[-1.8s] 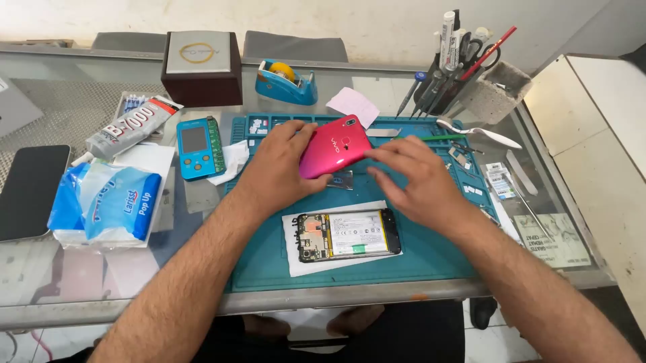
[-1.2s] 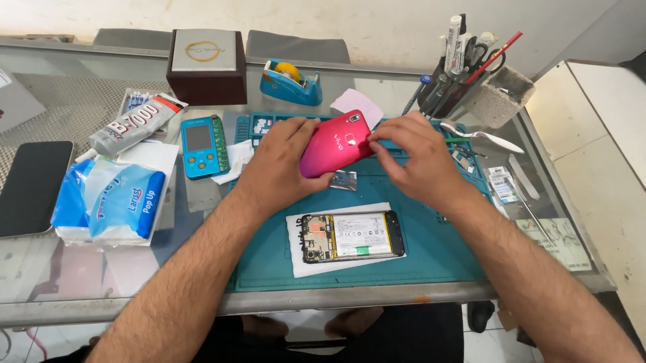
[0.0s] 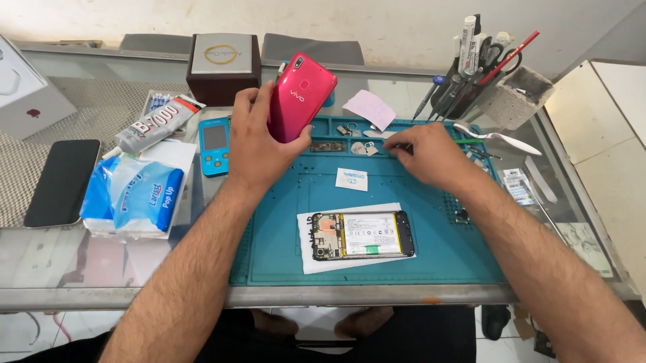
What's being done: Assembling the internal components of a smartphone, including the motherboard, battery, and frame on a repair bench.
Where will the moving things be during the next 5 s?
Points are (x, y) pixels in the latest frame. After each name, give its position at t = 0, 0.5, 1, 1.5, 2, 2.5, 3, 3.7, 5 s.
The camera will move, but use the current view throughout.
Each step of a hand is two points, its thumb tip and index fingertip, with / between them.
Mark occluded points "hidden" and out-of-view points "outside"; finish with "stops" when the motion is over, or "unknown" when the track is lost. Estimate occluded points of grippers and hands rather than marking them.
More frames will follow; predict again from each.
red Vivo phone back cover: (300, 98) (296, 95) (252, 70) (239, 60) (312, 104) (369, 178) (368, 187) (376, 213) (381, 217)
open phone body with battery: (361, 235) (360, 235) (359, 236) (290, 210) (294, 198) stops
white foam sheet: (351, 264) (351, 264) (335, 267) (271, 237) (246, 227) stops
left hand: (309, 128)/(271, 83) (307, 126)/(268, 80) (273, 97)/(225, 59) (259, 90)/(214, 55) (296, 99)/(325, 110) (357, 159)/(387, 188) (356, 198)/(380, 194) (357, 220)/(373, 221) (364, 229)/(381, 215)
right hand: (396, 150)/(385, 144) (368, 272)/(360, 201) (368, 270)/(350, 209) (296, 248)/(289, 185) (451, 162)/(442, 150) (492, 181)/(489, 172) (491, 176)/(488, 176) (473, 201)/(464, 203) (401, 255)/(395, 246)

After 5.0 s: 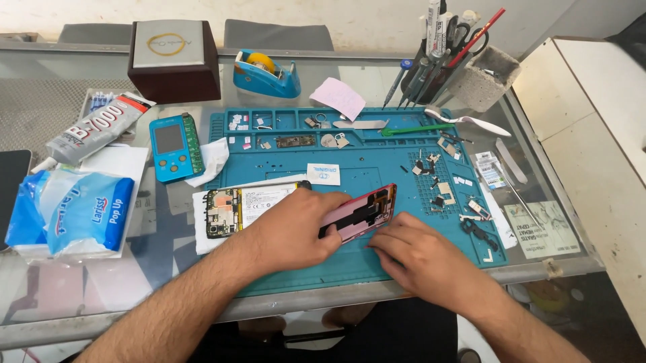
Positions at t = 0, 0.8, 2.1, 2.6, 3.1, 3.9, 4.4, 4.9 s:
left hand: (335, 230)/(352, 212) (330, 224)/(350, 201) (331, 222)/(348, 198) (331, 223)/(348, 198) (329, 222)/(347, 197) stops
right hand: (375, 253)/(368, 245) (371, 259)/(371, 261) (380, 231)/(370, 228) (380, 227)/(369, 225) (382, 228)/(371, 226) (376, 234)/(370, 231) (368, 226)/(368, 225) (360, 232)/(356, 229)

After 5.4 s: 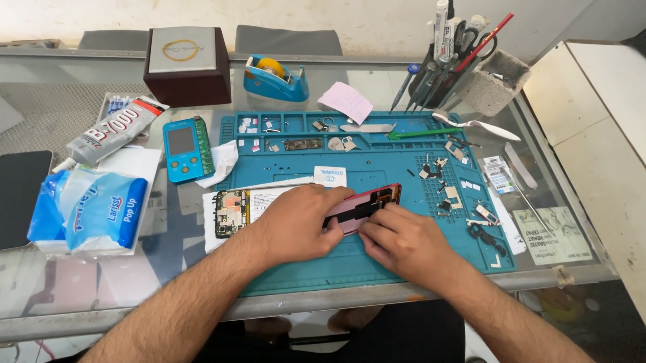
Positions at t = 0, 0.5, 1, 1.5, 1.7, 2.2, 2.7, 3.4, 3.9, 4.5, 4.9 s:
left hand: (336, 222)/(350, 196) (336, 221)/(350, 196) (335, 221)/(349, 196) (334, 222)/(345, 194) (335, 226)/(347, 202) (337, 228)/(350, 204) (343, 238)/(344, 213) (353, 233)/(347, 216) (353, 236)/(346, 216) (353, 235)/(348, 213) (352, 235)/(346, 218)
right hand: (362, 232)/(363, 231) (361, 231)/(361, 231) (362, 228)/(361, 229) (362, 233)/(362, 232) (362, 233)/(364, 232) (363, 238)/(363, 237) (361, 243)/(362, 238) (371, 238)/(371, 232) stops

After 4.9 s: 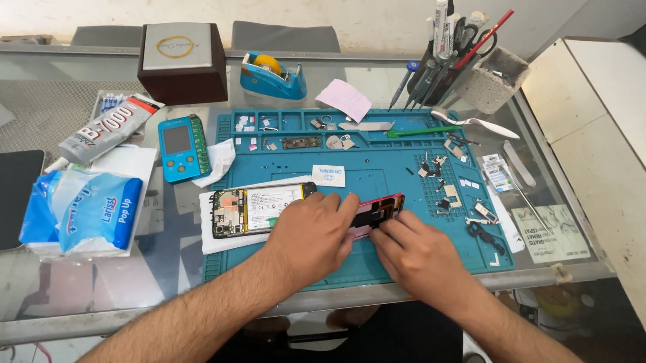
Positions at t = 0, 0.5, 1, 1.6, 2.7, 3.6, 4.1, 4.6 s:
red Vivo phone back cover: (364, 217) (364, 217) (364, 217) (365, 217) (366, 230) (362, 222) (368, 228) (371, 231)
metal tweezers: (525, 199) (525, 199) (525, 199) (525, 199) (525, 199) (532, 207) (577, 182) (455, 286)
left hand: (351, 234)/(345, 218) (359, 233)/(344, 214) (358, 233)/(344, 215) (363, 233)/(343, 218) (357, 249)/(342, 226) (362, 242)/(339, 220) (361, 247)/(341, 226) (360, 246)/(343, 234)
right hand: (375, 238)/(374, 234) (378, 238)/(374, 232) (378, 242)/(377, 236) (380, 247)/(371, 236) (380, 257)/(375, 249) (515, 205)/(533, 195) (566, 202)/(544, 187) (420, 273)/(415, 265)

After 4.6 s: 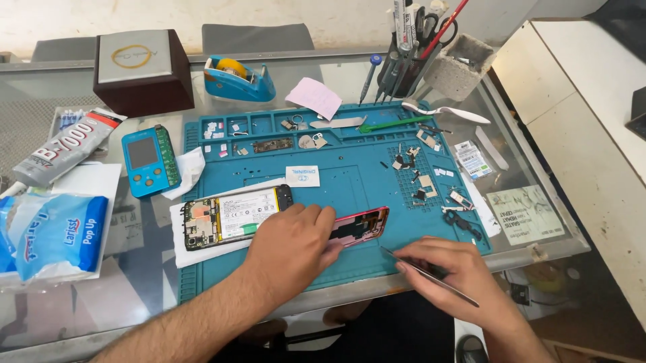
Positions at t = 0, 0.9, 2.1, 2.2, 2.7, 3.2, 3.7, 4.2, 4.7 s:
red Vivo phone back cover: (347, 229) (357, 229) (368, 229) stops
metal tweezers: (432, 276) (421, 265) (462, 284) (448, 280) (413, 269) (412, 263) (412, 263) (424, 263) (424, 263)
left hand: (338, 245)/(320, 235) (311, 250)/(334, 228) (317, 251)/(344, 235) (317, 254)/(345, 234) (318, 255)/(344, 241) (319, 259)/(344, 244) (318, 260)/(344, 241) (330, 243)/(344, 235) (324, 250)/(343, 237)
right hand: (396, 267)/(391, 259) (388, 260)/(385, 248) (421, 263)/(403, 257) (406, 265)/(398, 257) (371, 261)/(371, 253) (368, 257)/(366, 253) (369, 257)/(367, 252) (385, 252)/(383, 250) (384, 253)/(381, 249)

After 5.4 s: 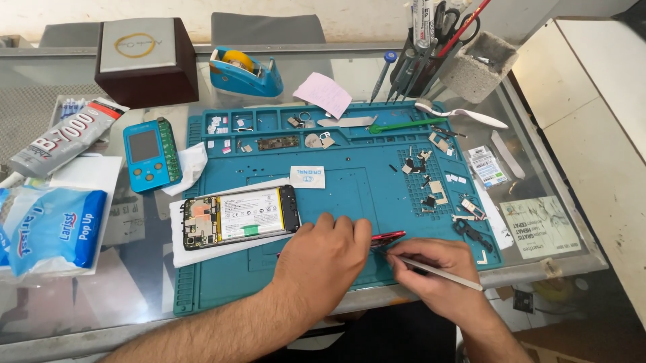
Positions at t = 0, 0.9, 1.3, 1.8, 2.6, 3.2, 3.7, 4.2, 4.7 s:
red Vivo phone back cover: (378, 240) (378, 240) (378, 240) (372, 237) (369, 227) stops
metal tweezers: (436, 270) (434, 273) (433, 273) (435, 277) (410, 272) (417, 274) (414, 276) (409, 279) (407, 278)
left hand: (333, 249)/(348, 249) (332, 248)/(347, 248) (331, 251)/(347, 247) (317, 257)/(349, 242) (312, 249)/(347, 235) (312, 249)/(345, 236) (312, 248)/(345, 236) (314, 247)/(347, 235) (317, 248)/(351, 235)
right hand: (392, 261)/(387, 257) (390, 261)/(388, 254) (390, 263)/(385, 255) (387, 264)/(387, 260) (366, 260)/(364, 255) (374, 260)/(371, 255) (369, 259)/(369, 257) (365, 261)/(363, 257) (362, 262)/(361, 260)

